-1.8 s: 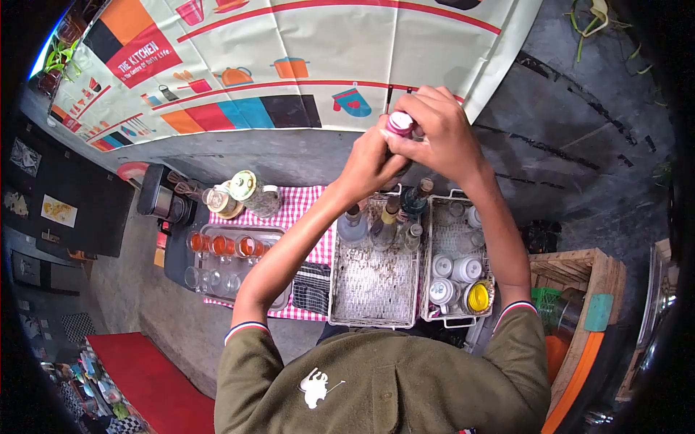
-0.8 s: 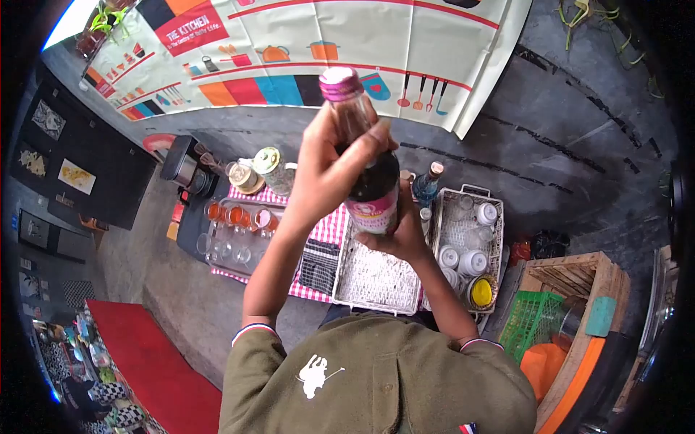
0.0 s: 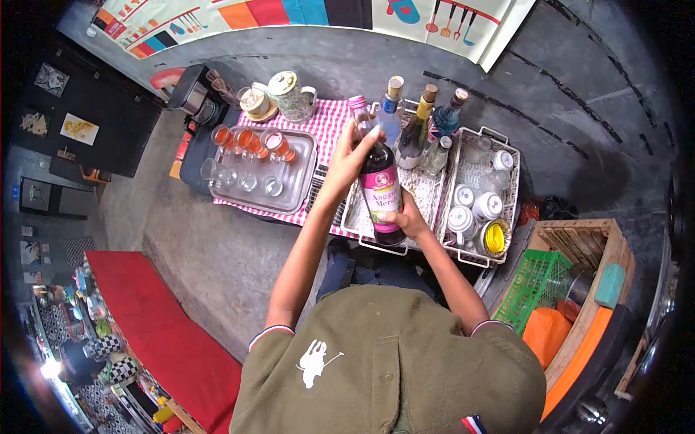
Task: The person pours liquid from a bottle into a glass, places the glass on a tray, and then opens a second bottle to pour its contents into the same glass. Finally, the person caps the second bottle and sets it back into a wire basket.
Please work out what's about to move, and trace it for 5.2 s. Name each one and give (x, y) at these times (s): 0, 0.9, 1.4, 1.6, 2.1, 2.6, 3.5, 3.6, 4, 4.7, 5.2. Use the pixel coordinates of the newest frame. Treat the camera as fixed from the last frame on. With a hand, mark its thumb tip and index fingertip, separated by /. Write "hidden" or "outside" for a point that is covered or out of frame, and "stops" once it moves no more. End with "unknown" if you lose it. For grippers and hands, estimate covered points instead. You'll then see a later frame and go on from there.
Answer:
dark wine bottle with pink label: (379, 182) (347, 190) (374, 197) (382, 198) (387, 196) (385, 196) (389, 197) (388, 197) (386, 197) (384, 200) (383, 202)
pink bottle cap: (357, 103) (351, 131) (386, 162) (396, 168) (395, 174) (392, 175) (406, 164) (407, 164) (398, 168) (391, 182) (388, 186)
left hand: (376, 131)/(375, 118) (347, 168)/(351, 161) (388, 186)/(388, 174) (397, 191)/(398, 176) (398, 193)/(398, 176) (394, 193)/(396, 176) (405, 186)/(404, 171) (406, 187)/(404, 174) (399, 189)/(399, 176) (397, 195)/(394, 185) (394, 198)/(393, 186)
right hand: (383, 215)/(377, 186) (348, 218)/(362, 180) (389, 184)/(393, 170) (394, 186)/(404, 165) (392, 186)/(401, 169) (386, 186)/(397, 171) (393, 163)/(412, 165) (393, 165)/(412, 166) (391, 179)/(402, 162) (396, 193)/(386, 176) (388, 193)/(383, 179)

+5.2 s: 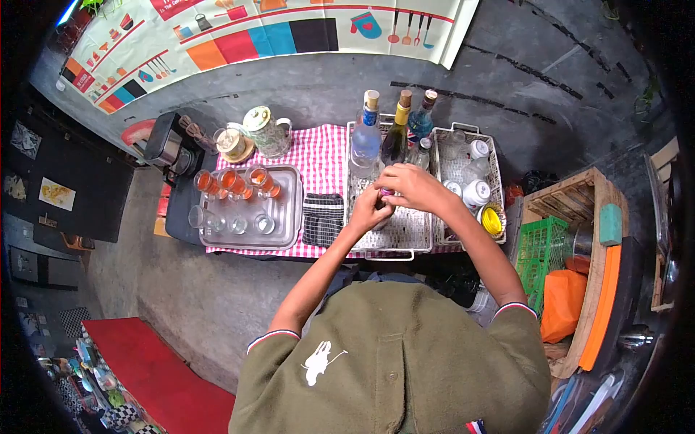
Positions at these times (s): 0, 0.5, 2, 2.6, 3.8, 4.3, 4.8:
pink bottle cap: (386, 192) (385, 199) (407, 189) (417, 200) (397, 224) (403, 231) (403, 231)
left hand: (391, 205)/(387, 194) (392, 209)/(385, 196) (392, 209)/(388, 198) (392, 209)/(389, 197) (393, 217)/(382, 185) (361, 274)/(360, 272) (315, 294)/(310, 294)
right hand: (387, 199)/(380, 187) (382, 210)/(370, 186) (406, 202)/(405, 184) (411, 207)/(413, 192) (402, 237)/(404, 223) (409, 280)/(411, 272) (377, 297)/(385, 295)

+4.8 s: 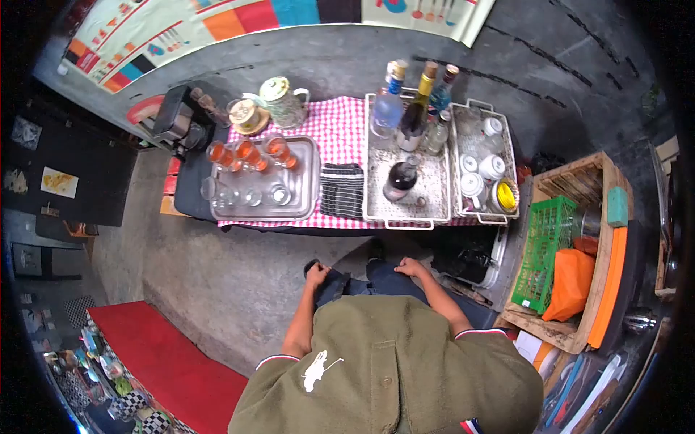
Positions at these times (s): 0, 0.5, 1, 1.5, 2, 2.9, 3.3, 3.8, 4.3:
small clear glass mug: (241, 112) (241, 112) (241, 112) (241, 112) (241, 112) (225, 119) (220, 155) (237, 210) (302, 215)
left hand: (330, 267)/(324, 267) (284, 276)/(284, 275) (251, 278)/(252, 274) (193, 189)/(196, 182) (233, 125)/(219, 103) (217, 118)/(212, 102) (203, 165)/(199, 138) (218, 230)/(213, 196) (294, 238)/(294, 203)
right hand: (392, 270)/(399, 268) (336, 273)/(342, 272) (282, 261)/(288, 257) (237, 167)/(241, 164) (236, 124)/(245, 113) (221, 127)/(226, 109) (210, 171)/(212, 148) (227, 239)/(231, 216) (298, 250)/(308, 226)

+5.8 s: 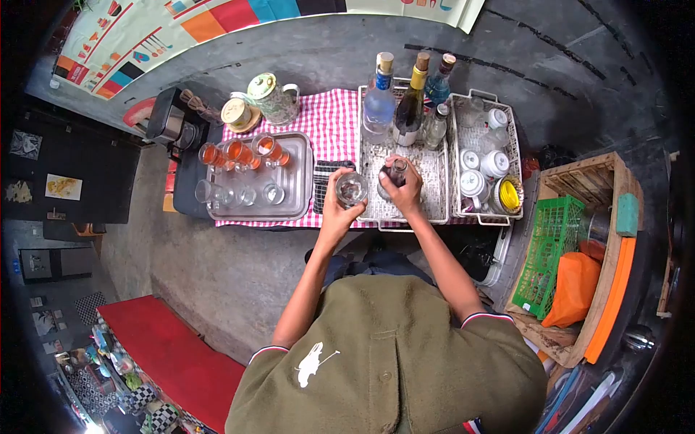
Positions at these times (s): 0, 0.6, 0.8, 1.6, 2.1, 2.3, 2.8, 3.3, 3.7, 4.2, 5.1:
dark wine bottle with pink label: (392, 181) (396, 174) (404, 174) (373, 232) (347, 259) (344, 261) (347, 258) (351, 263) (351, 267) (346, 272) (347, 277)
small clear glass mug: (351, 189) (338, 189) (336, 188) (321, 188) (302, 197) (297, 193) (301, 192) (301, 194) (303, 197) (301, 202) (304, 208)
left hand: (365, 203)/(350, 170) (357, 201)/(337, 172) (357, 201)/(336, 170) (329, 205)/(324, 172) (306, 214)/(305, 179) (301, 210)/(299, 176) (304, 208)/(303, 175) (305, 210)/(304, 178) (307, 213)/(304, 181) (305, 218)/(303, 187) (306, 221)/(305, 192)
right hand: (382, 174)/(391, 160) (394, 154)/(398, 150) (394, 152)/(397, 149) (337, 210)/(352, 211) (302, 220)/(322, 219) (298, 220)/(317, 218) (304, 220)/(317, 213) (306, 226)/(322, 222) (303, 229)/(325, 230) (295, 233)/(318, 233) (296, 237)/(320, 240)

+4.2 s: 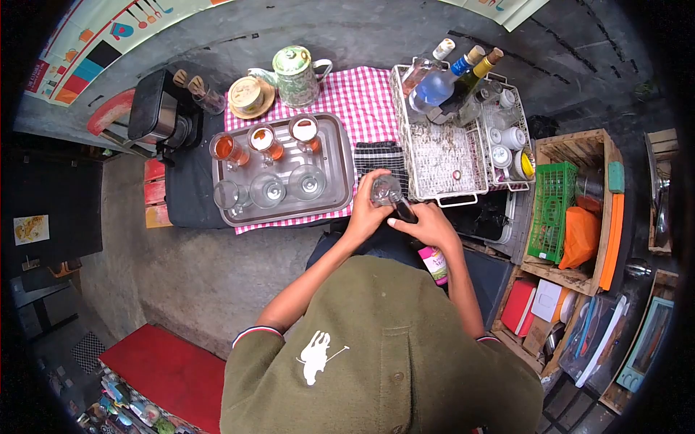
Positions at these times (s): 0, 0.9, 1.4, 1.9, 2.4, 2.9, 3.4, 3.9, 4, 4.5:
right hand: (391, 224)/(406, 220) (391, 229)/(407, 226) (390, 229)/(409, 227) (391, 231)/(411, 230) (393, 231)/(409, 228) (392, 231)/(411, 230) stops

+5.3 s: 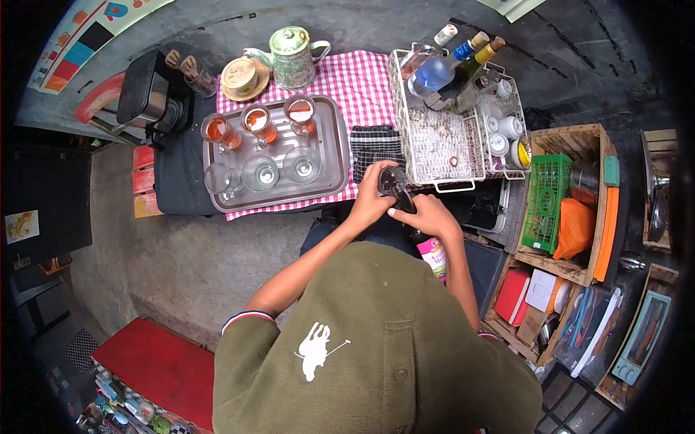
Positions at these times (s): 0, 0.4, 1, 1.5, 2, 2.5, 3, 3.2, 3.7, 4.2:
dark wine bottle with pink label: (428, 246) (430, 245) (435, 239) (443, 229) (446, 222) (445, 222) (452, 216) (462, 207) (502, 167) (486, 134)
small clear glass mug: (391, 181) (393, 179) (399, 175) (406, 166) (407, 161) (407, 160) (408, 148) (406, 135) (404, 128) (414, 132)
left hand: (392, 198)/(395, 165) (394, 195)/(398, 164) (400, 190)/(404, 159) (407, 181)/(410, 151) (408, 177)/(410, 146) (409, 177)/(411, 146) (414, 167)/(412, 134) (417, 152)/(411, 118) (421, 144)/(405, 111) (435, 141)/(409, 113)
right hand: (391, 215)/(413, 217) (393, 213)/(411, 213) (399, 208)/(415, 209) (406, 198)/(424, 198) (409, 192)/(426, 196) (408, 192)/(427, 196) (425, 180)/(438, 191) (447, 168)/(455, 179) (499, 130)/(496, 142) (485, 106)/(483, 110)

